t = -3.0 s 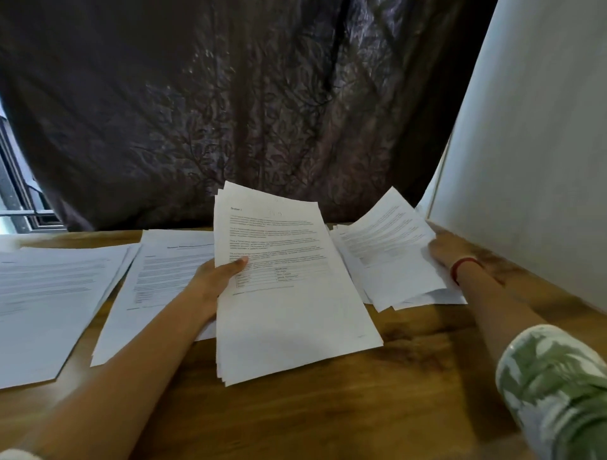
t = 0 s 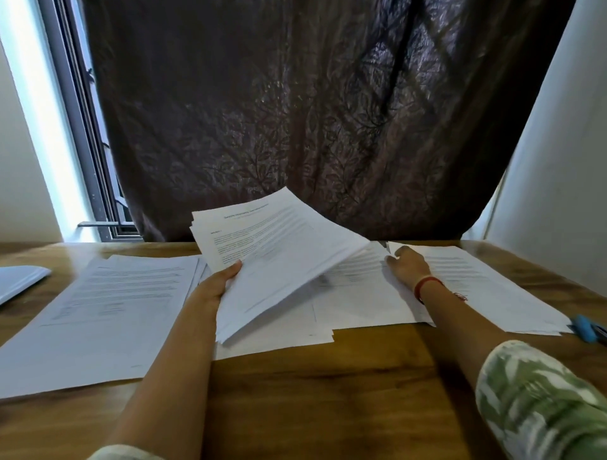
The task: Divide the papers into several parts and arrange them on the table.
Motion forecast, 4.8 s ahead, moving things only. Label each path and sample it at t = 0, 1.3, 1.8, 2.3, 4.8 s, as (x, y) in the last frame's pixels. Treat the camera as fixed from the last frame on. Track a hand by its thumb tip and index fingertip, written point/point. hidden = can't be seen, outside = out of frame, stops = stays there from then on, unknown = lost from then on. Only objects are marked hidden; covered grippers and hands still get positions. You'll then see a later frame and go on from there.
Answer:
stack of printed papers: (270, 254) (298, 283) (280, 267) (263, 253) (167, 243)
printed paper sheet: (360, 285) hidden (357, 306) hidden hidden
printed paper sheet: hidden (308, 273) (329, 280) (347, 287) (357, 286)
left hand: (243, 262)/(250, 273) (259, 265)/(259, 259) unknown
right hand: (390, 253)/(398, 255) (363, 254)/(356, 264) unknown

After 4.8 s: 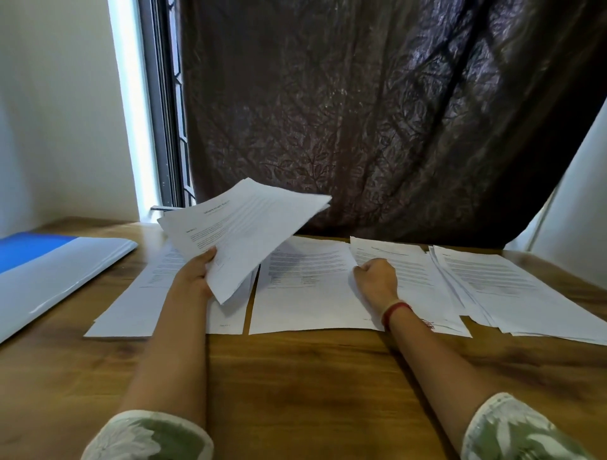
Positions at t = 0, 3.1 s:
stack of printed papers: (242, 228) (204, 229)
left hand: (218, 247)/(219, 252) (174, 240)/(178, 234)
right hand: (360, 264)/(360, 271) (282, 245)/(271, 254)

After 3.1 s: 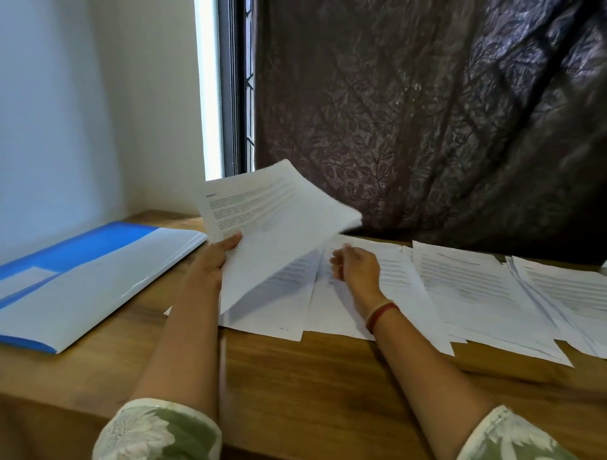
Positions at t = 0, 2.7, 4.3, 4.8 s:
stack of printed papers: (270, 226) (250, 218) (299, 248) (325, 242)
printed paper sheet: (270, 226) (271, 285) (243, 279) (243, 279)
printed paper sheet: hidden hidden (471, 206) (561, 248)
left hand: (244, 235)/(246, 230) (229, 239)/(230, 238) (278, 239)/(274, 235) unknown
right hand: (347, 246)/(335, 254) (300, 273)/(313, 256) (451, 256)/(435, 253) unknown

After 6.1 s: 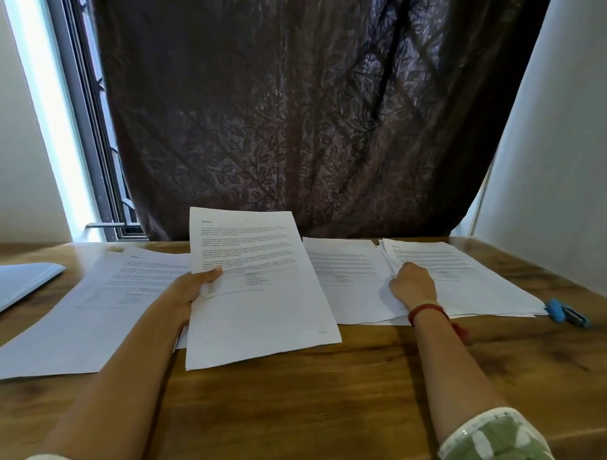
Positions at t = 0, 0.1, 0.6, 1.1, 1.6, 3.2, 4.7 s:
stack of printed papers: (256, 287) (260, 288) (266, 289) (240, 268) (233, 268) (382, 224) (140, 295)
printed paper sheet: (256, 287) (260, 288) (268, 287) (351, 243) (343, 278) stops
left hand: (224, 273)/(225, 268) (226, 273)/(228, 266) (232, 267)/(234, 262) (211, 259)/(212, 256) (200, 263)/(200, 259) (154, 246)/(175, 237) (35, 270)/(48, 280)
right hand: (394, 273)/(401, 269) (393, 266)/(404, 263) (308, 274)/(319, 270) (391, 264)/(388, 265) (390, 273)/(399, 267) (371, 259)/(379, 268) (190, 284)/(190, 273)

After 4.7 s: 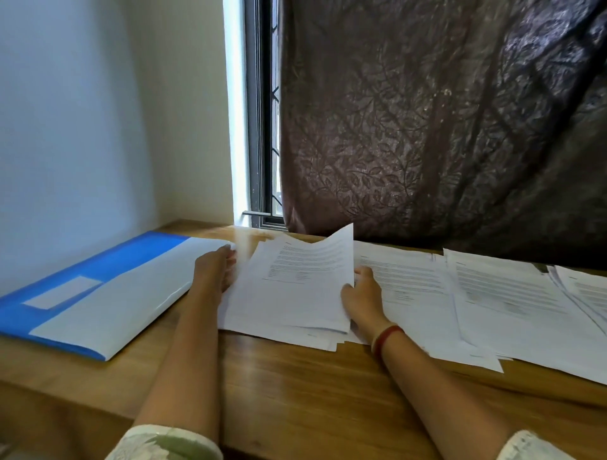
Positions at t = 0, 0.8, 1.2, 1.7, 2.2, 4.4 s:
pile of printed papers: (275, 304) (295, 294) (289, 287) (289, 283) (275, 239) (492, 236)
printed paper sheet: (408, 299) (408, 299) (408, 299) (408, 299) (408, 299) (394, 296)
left hand: (231, 246)/(237, 255) (263, 271)/(244, 263) (264, 253)/(246, 259) (270, 273)/(260, 257) (238, 245)/(233, 228) (378, 245)/(355, 258)
right hand: (347, 280)/(346, 269) (304, 300)/(317, 295) (304, 299)/(315, 293) (302, 299)/(315, 290) (315, 268)/(330, 242) (477, 286)/(478, 273)

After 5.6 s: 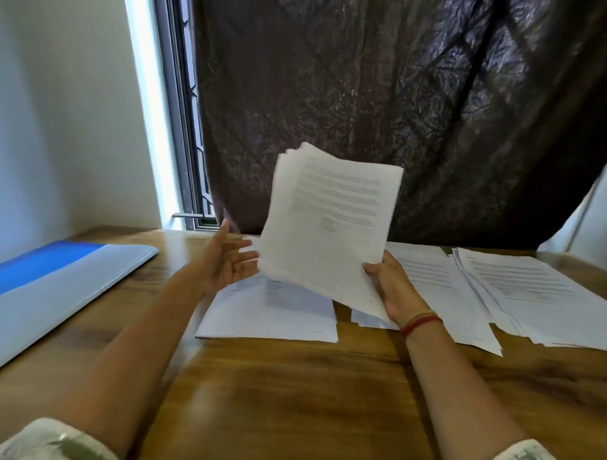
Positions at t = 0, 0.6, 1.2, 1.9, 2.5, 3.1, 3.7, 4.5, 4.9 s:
pile of printed papers: (330, 228) (289, 251) (297, 260) (292, 245) (294, 259) (301, 273) (301, 306) (298, 295) (307, 242)
left hand: (233, 222)/(255, 244) (243, 275)/(242, 246) (252, 273)/(252, 252) (245, 262)/(236, 227) (238, 255)/(244, 233) (246, 273)/(254, 249) (254, 284)/(251, 278) (248, 273)/(252, 269) (238, 225)/(246, 212)
right hand: (363, 264)/(358, 247) (329, 263)/(334, 242) (341, 265)/(342, 245) (334, 251)/(350, 218) (356, 247)/(343, 234) (357, 258)/(349, 247) (344, 286)/(350, 275) (349, 276)/(340, 267) (379, 225)/(370, 212)

